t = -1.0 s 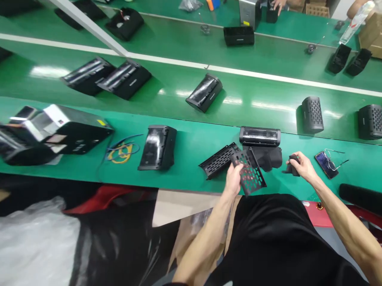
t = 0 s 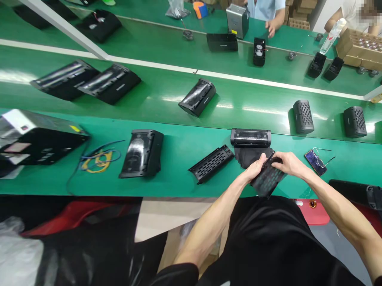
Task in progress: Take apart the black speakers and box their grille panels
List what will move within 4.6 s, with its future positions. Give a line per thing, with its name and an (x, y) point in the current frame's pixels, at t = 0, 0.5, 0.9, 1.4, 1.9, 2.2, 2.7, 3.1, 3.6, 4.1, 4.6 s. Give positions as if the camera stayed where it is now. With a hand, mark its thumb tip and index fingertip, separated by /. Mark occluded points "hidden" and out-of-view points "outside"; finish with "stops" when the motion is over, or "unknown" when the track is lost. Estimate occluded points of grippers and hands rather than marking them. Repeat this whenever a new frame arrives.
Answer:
black perforated grille panel: (268, 176) (271, 177) (270, 176) (269, 175) (268, 175) (269, 175) (268, 173) (265, 172) (263, 171) (261, 166) (256, 158)
black fabric liner: (270, 179) (271, 179) (270, 177) (269, 177) (268, 176) (269, 175) (268, 174) (265, 172) (263, 171) (261, 167) (256, 158)
left hand: (269, 156)/(274, 164) (265, 174)/(268, 168) (258, 172)/(257, 167) (253, 172)/(254, 167) (253, 172)/(254, 167) (253, 173)/(254, 166) (253, 176)/(252, 163) (250, 176)/(250, 163) (248, 178)/(248, 162) (246, 177)/(246, 159) (237, 164)/(241, 154)
right hand: (272, 166)/(270, 165) (282, 165)/(286, 166) (283, 168)/(286, 171) (282, 168)/(286, 172) (283, 167)/(287, 172) (285, 166)/(286, 171) (283, 163)/(285, 168) (280, 161)/(283, 166) (277, 159)/(280, 164) (276, 155)/(278, 159) (270, 146)/(273, 150)

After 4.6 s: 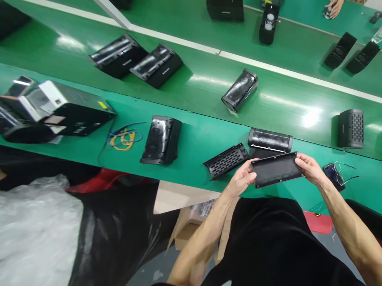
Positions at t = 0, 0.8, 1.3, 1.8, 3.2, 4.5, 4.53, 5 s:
black perforated grille panel: (276, 169) (276, 170) (246, 168) (213, 160) (285, 159) (285, 164) (286, 169) (282, 197)
black fabric liner: (276, 170) (275, 167) (243, 163) (212, 156) hidden hidden hidden hidden
black speaker body: (240, 91) (240, 91) (240, 91) (249, 82) (297, 171) (315, 167) (315, 168) (291, 193)
left hand: (257, 174)/(260, 160) (244, 156)/(256, 159) (231, 150)/(253, 159) (192, 153)/(216, 146) (284, 178)/(298, 167) (285, 169)/(303, 166) (288, 171)/(304, 169) (280, 205)/(279, 170)
right hand: (295, 160)/(295, 162) (292, 154)/(291, 157) (250, 109)/(255, 113) (247, 81)/(248, 88) (296, 188)/(316, 153) (317, 212)/(343, 165) (314, 211)/(339, 166) (306, 223)/(308, 186)

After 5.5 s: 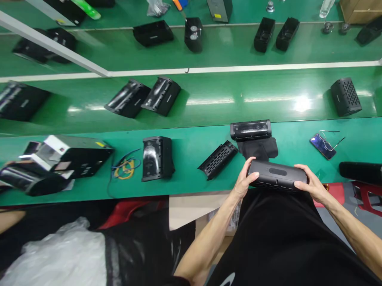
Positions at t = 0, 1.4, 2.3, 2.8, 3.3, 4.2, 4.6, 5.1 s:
black perforated grille panel: (277, 184) (314, 90) stops
black speaker body: (278, 176) (311, 93) stops
black perforated grille panel: (218, 160) (220, 160) (254, 167) (268, 165) (270, 169) (272, 165) (271, 164) (267, 164)
black fabric liner: hidden (257, 151) (275, 152) (267, 172) (270, 171) (272, 166) (271, 165) (268, 165)
left hand: (258, 174)/(256, 158) (209, 156)/(212, 156) (251, 159)/(254, 162) (265, 169)/(269, 160) (265, 171)/(272, 164) (257, 162)/(258, 157) (256, 162)/(258, 156) (249, 170)/(251, 159)

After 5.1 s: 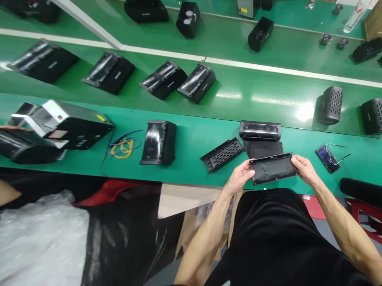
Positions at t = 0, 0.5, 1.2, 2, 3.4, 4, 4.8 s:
black perforated grille panel: (273, 168) (256, 174) (173, 229) (185, 195) (283, 150) (287, 154) (284, 174)
black fabric liner: (273, 169) (253, 175) (179, 226) (188, 193) hidden hidden hidden
black speaker body: (159, 142) (159, 142) (177, 126) (214, 91) (289, 141) (292, 145) (288, 165)
left hand: (255, 171)/(257, 160) (221, 158)/(246, 166) (149, 238)/(189, 210) (153, 207)/(195, 179) (275, 150)/(282, 137) (269, 148)/(267, 112) (275, 173)/(275, 143)
right hand: (291, 158)/(291, 164) (258, 154)/(263, 157) unknown

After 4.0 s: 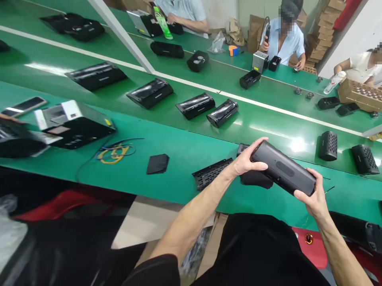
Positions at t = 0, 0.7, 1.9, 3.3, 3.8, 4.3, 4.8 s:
black perforated grille panel: (279, 179) (276, 199) (274, 203) (311, 140) stops
black speaker body: (284, 168) (281, 188) (275, 204) (308, 141) stops
black perforated grille panel: (212, 173) (212, 173) (212, 173) (219, 175) (207, 160) (252, 185) (256, 196)
black fabric liner: hidden hidden (258, 176) (258, 176) (263, 177) (274, 181) (288, 186)
left hand: (265, 167)/(266, 139) (267, 192)/(270, 166) (260, 185)/(257, 193) (230, 162)/(229, 163) (202, 149)/(199, 144) (238, 195)/(236, 185) (242, 195)/(244, 188)
right hand: (295, 190)/(307, 169) (290, 213)/(288, 179) (289, 200)/(286, 199) (291, 165)/(294, 168) (279, 185)/(280, 192) unknown

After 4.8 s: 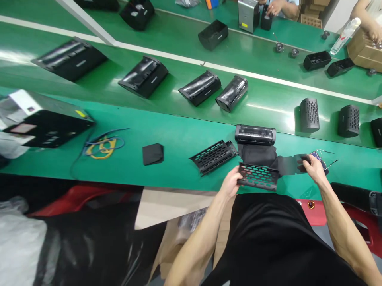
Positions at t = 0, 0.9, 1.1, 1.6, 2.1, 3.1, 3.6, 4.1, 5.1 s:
black perforated grille panel: (258, 176) (284, 171) (282, 172) (279, 174) (276, 173) (274, 170) (272, 168) (270, 164) (266, 156)
black fabric liner: (291, 165) (280, 173) (280, 172) (279, 175) (276, 173) (274, 171) (272, 169) (270, 164) (266, 156)
left hand: (244, 177)/(246, 169) (269, 175)/(269, 164) (266, 178)/(267, 165) (268, 168)/(265, 165) (263, 165)/(259, 165) (260, 161)/(258, 161) (256, 161)/(256, 159) (253, 158)/(254, 157) (251, 153)/(251, 151)
right hand: (302, 162)/(301, 159) (295, 167)/(296, 168) (296, 169)/(299, 170) (288, 176)/(290, 174) (288, 174)/(293, 176) (288, 169)/(291, 175) (289, 166)/(290, 172) (287, 161)/(289, 168) (283, 154)/(285, 160)

